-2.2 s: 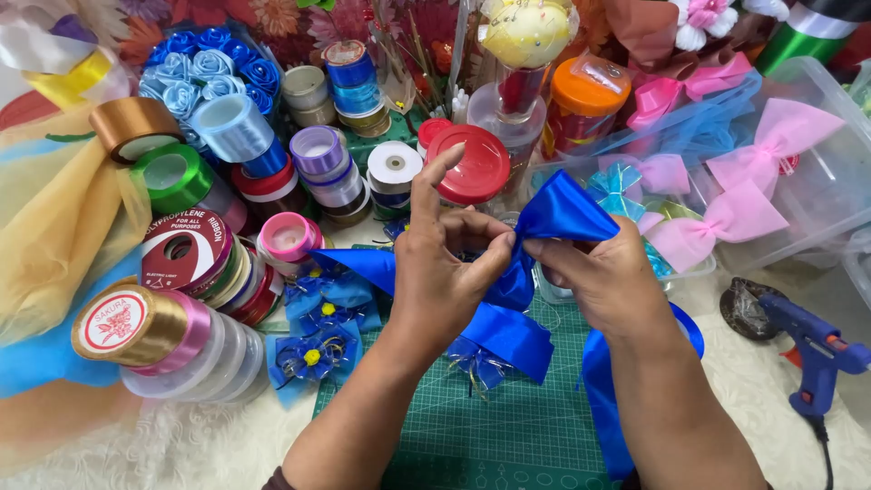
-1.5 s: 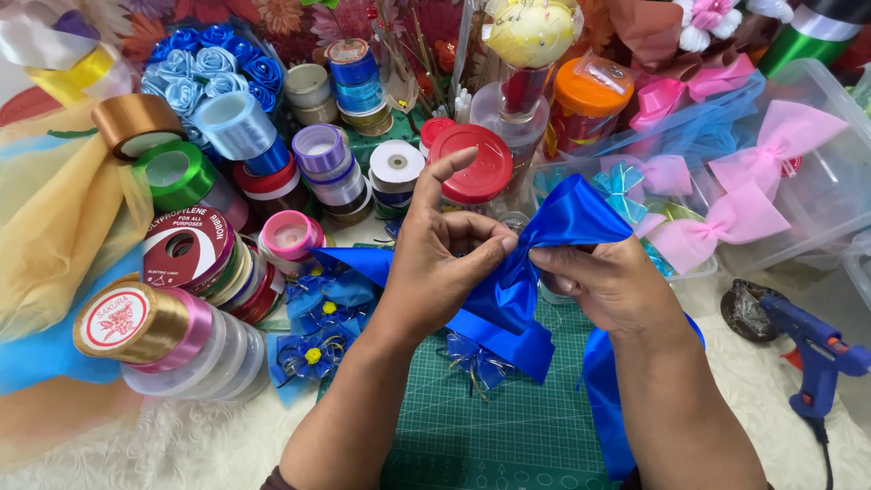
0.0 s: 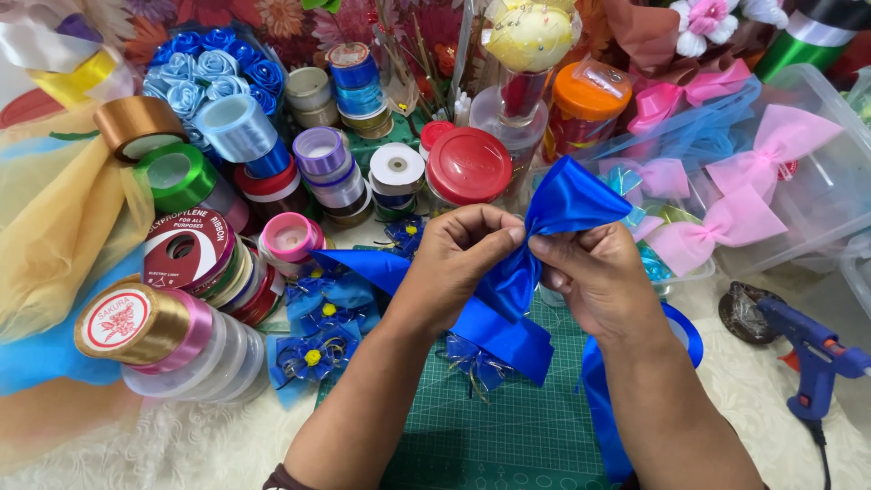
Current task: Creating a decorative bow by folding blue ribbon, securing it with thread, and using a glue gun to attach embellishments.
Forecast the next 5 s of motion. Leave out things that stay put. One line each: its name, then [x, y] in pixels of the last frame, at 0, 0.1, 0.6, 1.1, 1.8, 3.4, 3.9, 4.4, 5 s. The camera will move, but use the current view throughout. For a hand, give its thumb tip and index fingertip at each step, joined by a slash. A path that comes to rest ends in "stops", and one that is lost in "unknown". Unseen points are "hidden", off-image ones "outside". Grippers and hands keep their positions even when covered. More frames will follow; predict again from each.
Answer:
blue satin ribbon bow: [528, 234] [529, 233] [528, 232] [515, 237] [518, 237] [359, 158] [272, 157] [378, 177] [473, 209]
needle with white thread: hidden hidden hidden hidden hidden hidden hidden [556, 364] [482, 271]
left hand: [521, 232]/[524, 227] [526, 233]/[527, 227] [537, 259]/[525, 232] [514, 250]/[510, 230] [517, 250]/[514, 235] [351, 168]/[358, 173] [271, 165]/[274, 169] [381, 185]/[364, 182] [478, 218]/[464, 207]

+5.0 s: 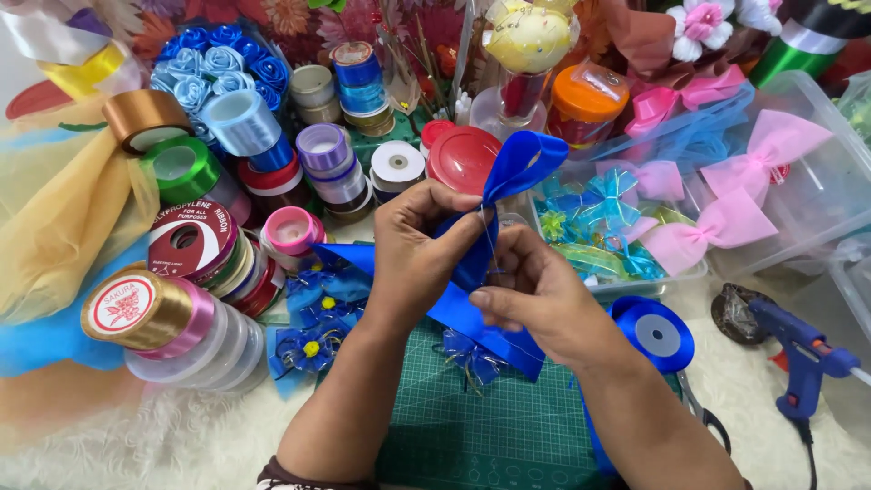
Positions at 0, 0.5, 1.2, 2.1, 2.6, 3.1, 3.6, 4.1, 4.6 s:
blue satin ribbon bow: [487, 203] [517, 229] [530, 234] [525, 224] [556, 216] [536, 221] [527, 218] [513, 212] [521, 273]
needle with white thread: [493, 265] [525, 305] [527, 331] [519, 324] [520, 328] [512, 323] [509, 321] [505, 310] [519, 338]
left hand: [492, 211]/[478, 201] [515, 243]/[504, 200] [532, 252]/[497, 164] [527, 245]/[489, 161] [557, 255]/[493, 168] [532, 240]/[471, 154] [526, 227]/[463, 157] [511, 218]/[450, 147] [513, 275]/[499, 172]
right hand: [474, 298]/[490, 257] [537, 240]/[532, 234] [543, 235]/[562, 251] [541, 231]/[550, 247] [571, 227]/[572, 238] [548, 231]/[543, 243] [539, 228]/[540, 237] [534, 235]/[534, 243] [528, 262]/[524, 260]

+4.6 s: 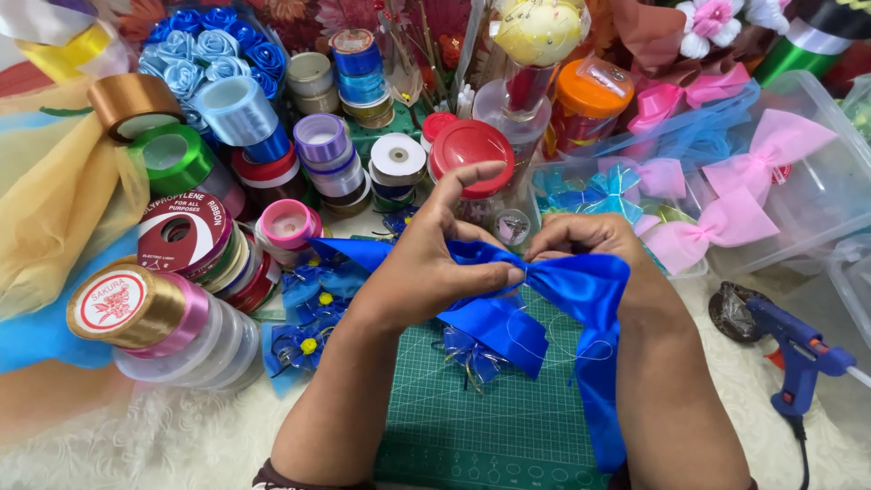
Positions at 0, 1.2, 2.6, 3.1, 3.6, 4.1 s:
blue satin ribbon bow: [528, 272] [536, 213] [517, 219] [517, 221] [512, 223] [515, 228]
left hand: [521, 275]/[507, 168] [531, 222]/[484, 158] [517, 216]/[461, 135] [519, 228]/[464, 138] [513, 223]/[469, 147] [511, 236]/[476, 143]
right hand: [533, 260]/[529, 258] [545, 223]/[543, 227] [526, 230]/[527, 228] [519, 223]/[521, 224] [523, 231]/[518, 226] [524, 229]/[532, 235]

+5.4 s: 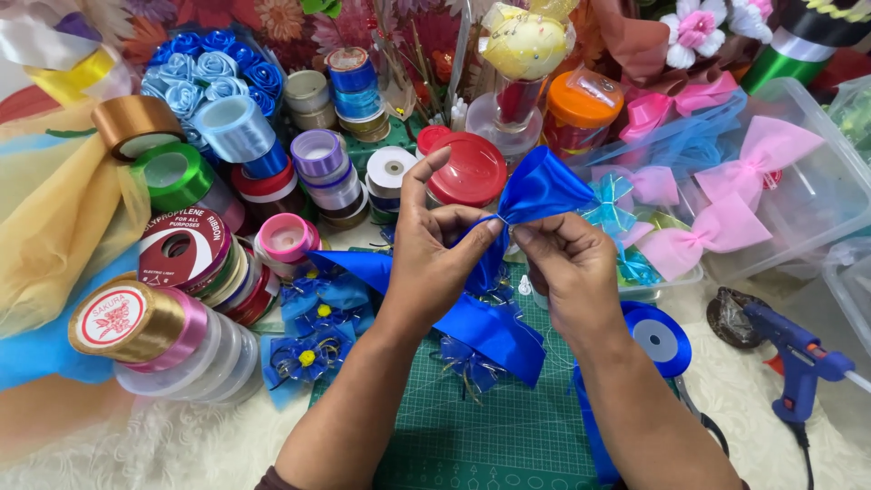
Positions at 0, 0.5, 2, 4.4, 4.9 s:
blue satin ribbon bow: [504, 220] [498, 264] [512, 246] [384, 197] [378, 200]
left hand: [501, 226]/[447, 152] [494, 271]/[474, 167] [516, 248]/[476, 156] [387, 194]/[380, 181] [379, 198]/[381, 184]
right hand: [519, 232]/[519, 233] [507, 251]/[523, 277] [513, 250]/[522, 253] unknown

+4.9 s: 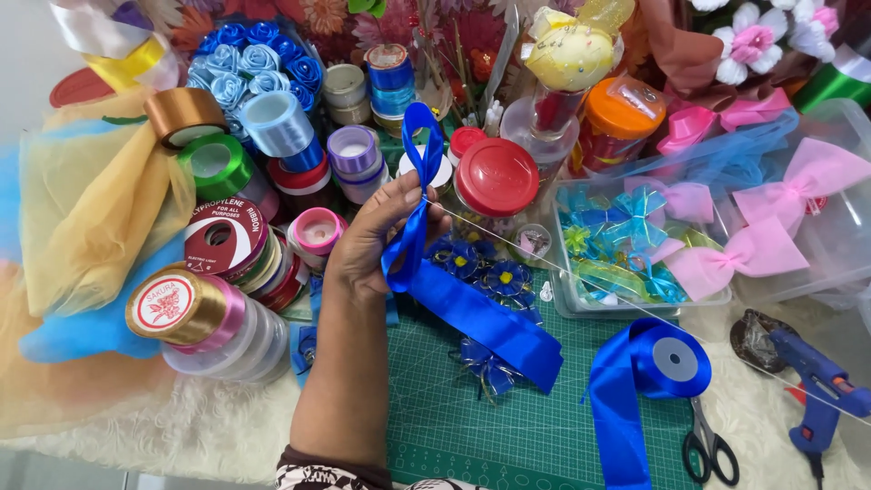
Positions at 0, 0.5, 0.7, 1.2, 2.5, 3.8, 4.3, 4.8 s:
blue satin ribbon bow: [425, 193] [516, 198] [538, 202] [535, 214] [545, 228] [452, 215] [395, 204] [491, 219]
needle with white thread: hidden [599, 328] [571, 249] [544, 217] [550, 235] hidden hidden [540, 241]
left hand: [426, 191]/[427, 178] [514, 198]/[513, 183] [533, 206]/[535, 193] [536, 212]/[530, 197] [546, 225]/[543, 208] [448, 219]/[457, 207] [395, 205]/[402, 192] [488, 218]/[487, 204]

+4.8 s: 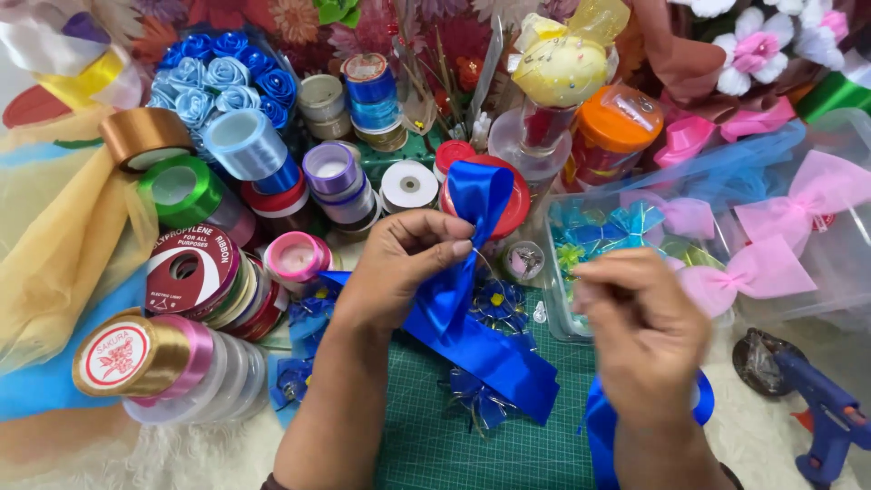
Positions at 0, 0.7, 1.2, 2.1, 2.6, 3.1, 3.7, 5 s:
blue satin ribbon bow: [471, 249] [503, 260] [510, 267] [533, 252] [432, 202] [397, 192] [507, 258] [522, 266]
needle with white thread: [524, 274] [514, 266] [517, 273] [534, 307] [561, 299] [584, 292] [525, 273] [569, 268]
left hand: [467, 248]/[466, 232] [497, 263]/[497, 244] [504, 268]/[506, 250] [526, 258]/[535, 249] [428, 206]/[429, 191] [394, 190]/[386, 173] [508, 257]/[501, 237] [516, 268]/[519, 254]
right hand: [597, 281]/[598, 274] [520, 276]/[516, 264] [521, 274]/[520, 274] [538, 254]/[536, 255] unknown

